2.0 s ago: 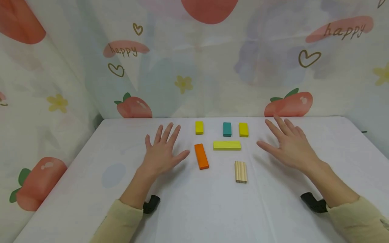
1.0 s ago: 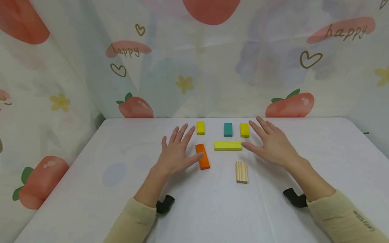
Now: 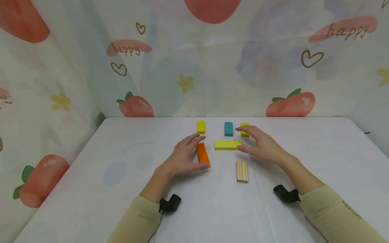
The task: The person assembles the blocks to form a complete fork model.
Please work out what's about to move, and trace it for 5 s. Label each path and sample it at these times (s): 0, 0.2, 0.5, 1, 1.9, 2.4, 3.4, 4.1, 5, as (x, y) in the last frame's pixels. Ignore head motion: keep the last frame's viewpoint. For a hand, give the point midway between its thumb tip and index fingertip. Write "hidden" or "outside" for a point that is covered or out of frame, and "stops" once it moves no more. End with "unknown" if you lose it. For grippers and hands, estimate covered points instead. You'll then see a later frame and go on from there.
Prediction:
long orange block: (203, 155) (203, 155) (203, 155) (203, 155) (203, 155) (203, 155) (210, 157) (214, 158) (220, 160)
long yellow block: (228, 145) (228, 145) (228, 145) (228, 145) (228, 145) (228, 145) (225, 140) stops
left hand: (213, 150) (212, 152) (212, 153) (212, 155) (211, 157) (211, 156) (218, 159) (222, 161) (228, 162)
right hand: (243, 139) (241, 140) (241, 141) (240, 143) (240, 147) (241, 146) (238, 141) stops

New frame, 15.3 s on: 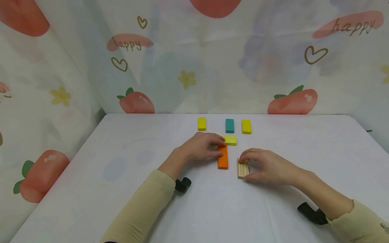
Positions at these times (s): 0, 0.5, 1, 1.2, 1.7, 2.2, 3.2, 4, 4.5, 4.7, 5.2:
striped natural wood block: (244, 169) (243, 168) (242, 166) (241, 165) (238, 165) (234, 169) (227, 175) (226, 182) stops
right hand: (246, 171) (246, 171) (245, 168) (245, 166) (242, 166) (238, 170) (231, 177) (230, 183) (231, 184) (231, 184) (232, 187)

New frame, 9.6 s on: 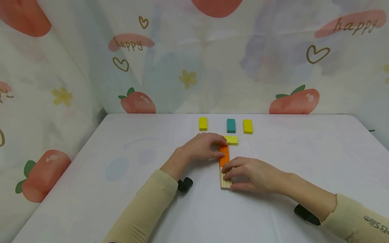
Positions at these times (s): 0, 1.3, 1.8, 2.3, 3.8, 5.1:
right hand: (234, 184) (239, 169) (245, 149) (249, 135) (251, 126) (251, 129)

